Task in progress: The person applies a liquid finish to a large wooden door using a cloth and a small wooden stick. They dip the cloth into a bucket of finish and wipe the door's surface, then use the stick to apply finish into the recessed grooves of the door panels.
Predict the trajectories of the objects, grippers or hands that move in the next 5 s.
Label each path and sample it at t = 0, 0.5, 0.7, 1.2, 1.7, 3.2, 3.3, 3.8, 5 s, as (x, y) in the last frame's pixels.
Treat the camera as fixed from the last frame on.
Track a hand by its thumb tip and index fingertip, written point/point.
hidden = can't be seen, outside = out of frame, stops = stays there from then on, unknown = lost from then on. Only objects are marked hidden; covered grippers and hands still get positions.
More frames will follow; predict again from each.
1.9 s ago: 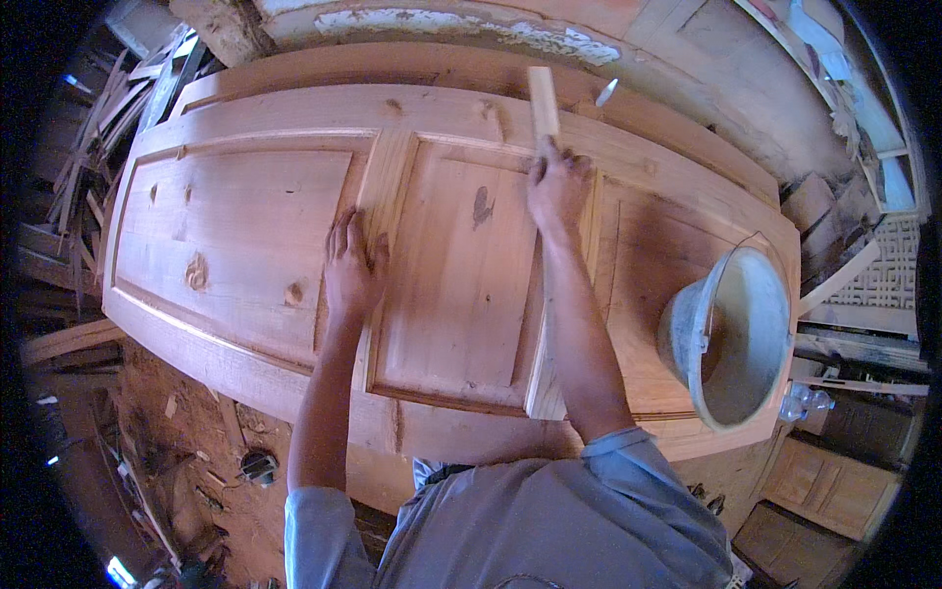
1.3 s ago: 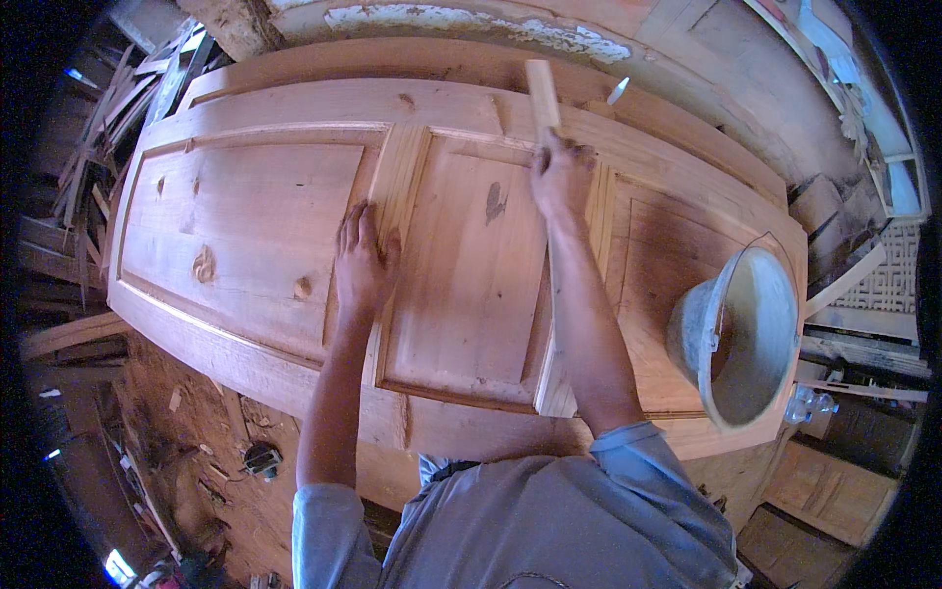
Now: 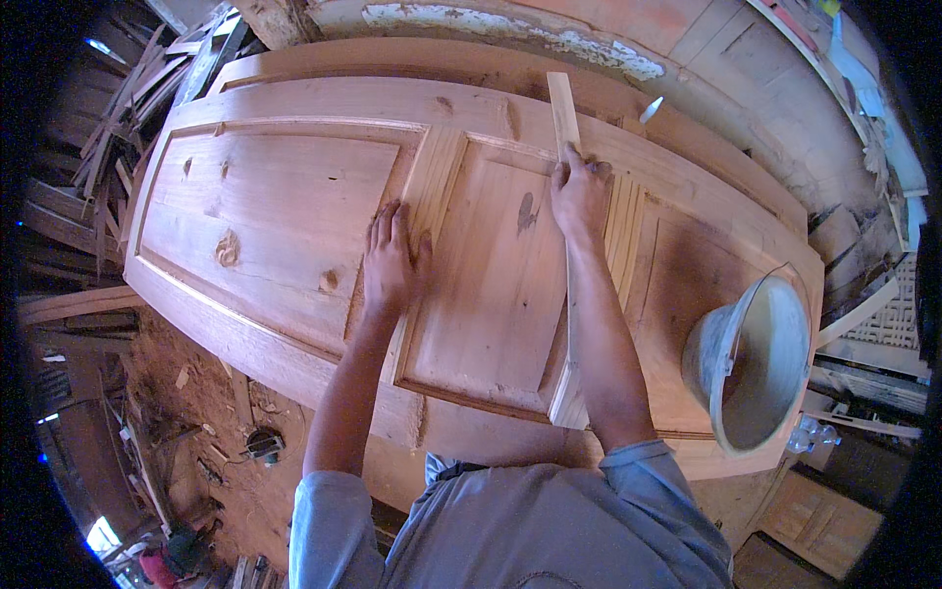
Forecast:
long flat wooden stick: (570, 228) (563, 213) (535, 225) (562, 221) (536, 219) (545, 219) (542, 219) (512, 206) (506, 213)
right hand: (557, 165)/(567, 144) (541, 160)/(551, 138) (514, 165)/(518, 139) (554, 162)/(565, 139) (526, 160)/(535, 138) (534, 160)/(551, 138) (529, 158)/(545, 136) (487, 152)/(492, 128) (480, 161)/(487, 137)

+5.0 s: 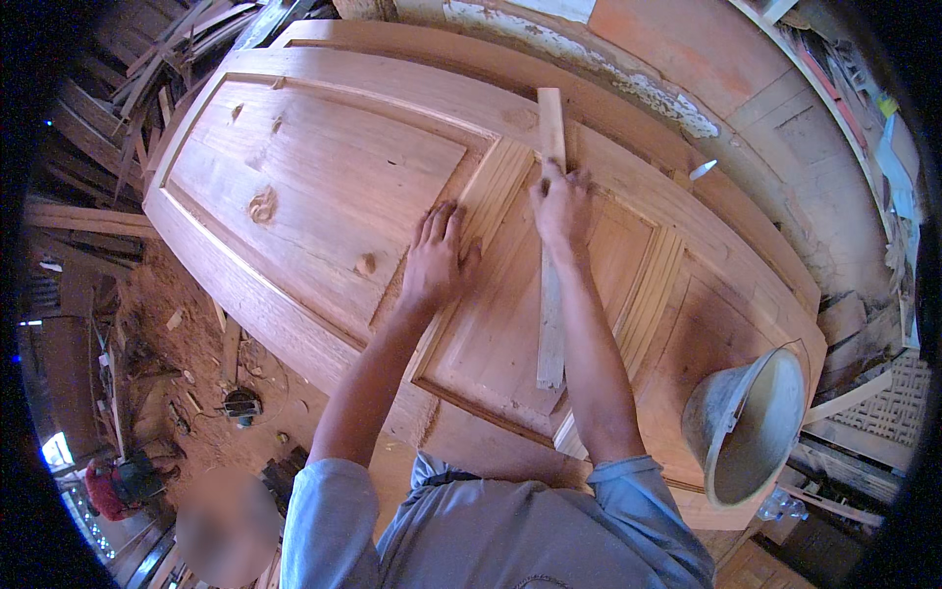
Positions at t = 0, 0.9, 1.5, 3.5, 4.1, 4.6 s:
long flat wooden stick: (552, 239) (548, 233) (528, 222) (680, 330) (684, 325) (692, 337)
right hand: (539, 182)/(550, 161) (532, 177)/(543, 154) (513, 164)/(523, 147) (698, 281)/(715, 270) (697, 277)/(716, 265) (713, 287)/(730, 277)

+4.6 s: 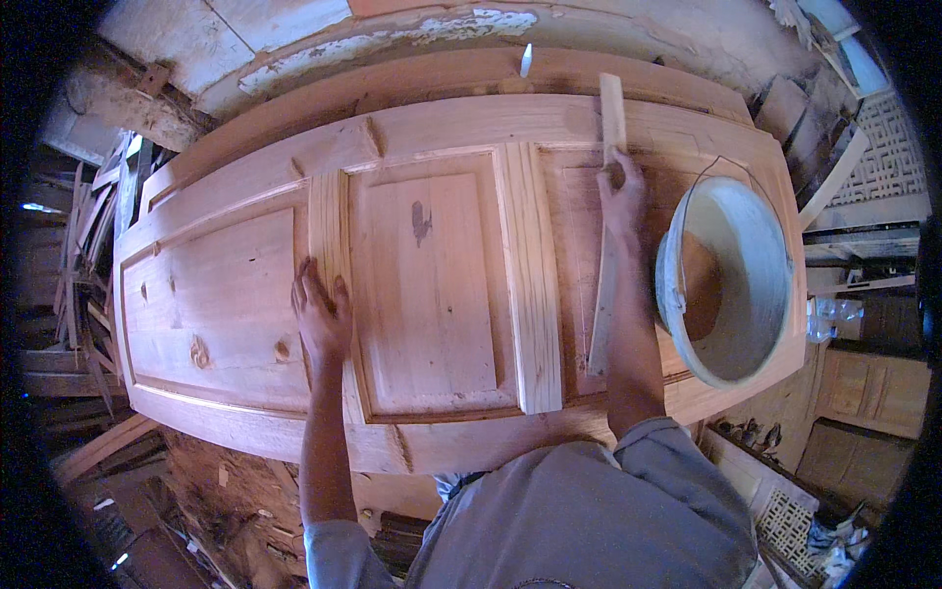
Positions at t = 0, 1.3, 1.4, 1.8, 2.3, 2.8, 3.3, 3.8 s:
long flat wooden stick: (611, 224) (596, 224) (602, 223) (587, 223) (591, 219) stops
right hand: (600, 163)/(612, 142) (581, 169)/(593, 147) (591, 164)/(604, 141) (574, 169)/(586, 143) (575, 160)/(584, 137) (580, 156)/(589, 130) (587, 160)/(596, 135) (577, 155)/(590, 132)

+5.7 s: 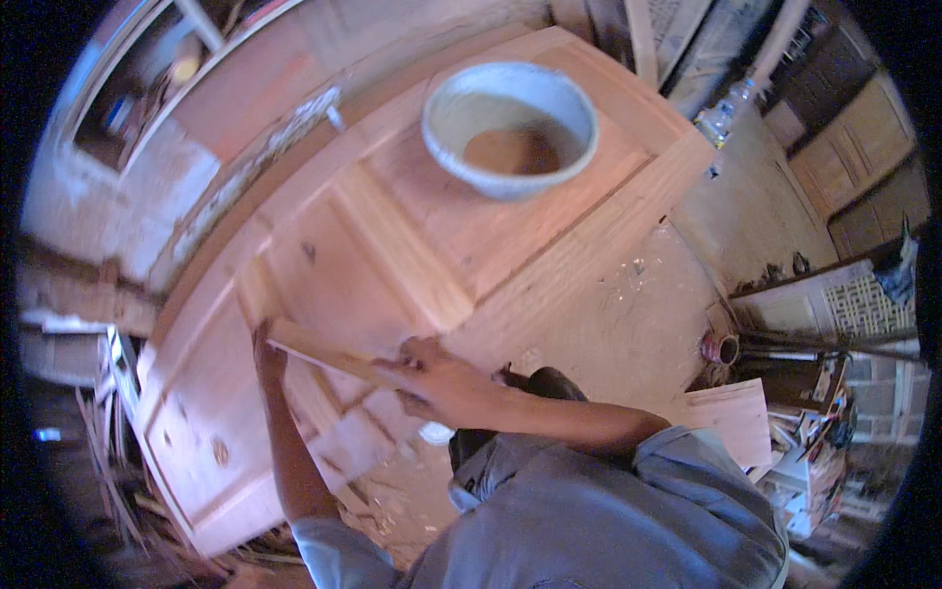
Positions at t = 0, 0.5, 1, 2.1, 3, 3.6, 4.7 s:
long flat wooden stick: (395, 377) (505, 483) (552, 442) (367, 582) (159, 436) (221, 478) (219, 460)
left hand: (282, 330)/(269, 318) outside/(298, 582) (514, 558)/(514, 556) (337, 588)/(346, 585) (233, 510)/(205, 494) (221, 496)/(212, 482) (216, 477)/(208, 462)
right hand: (406, 402)/(378, 365) (512, 491)/(496, 473) (543, 456)/(547, 441) outside/(352, 578) (154, 453)/(157, 434) (254, 467)/(235, 451) (243, 437)/(238, 422)

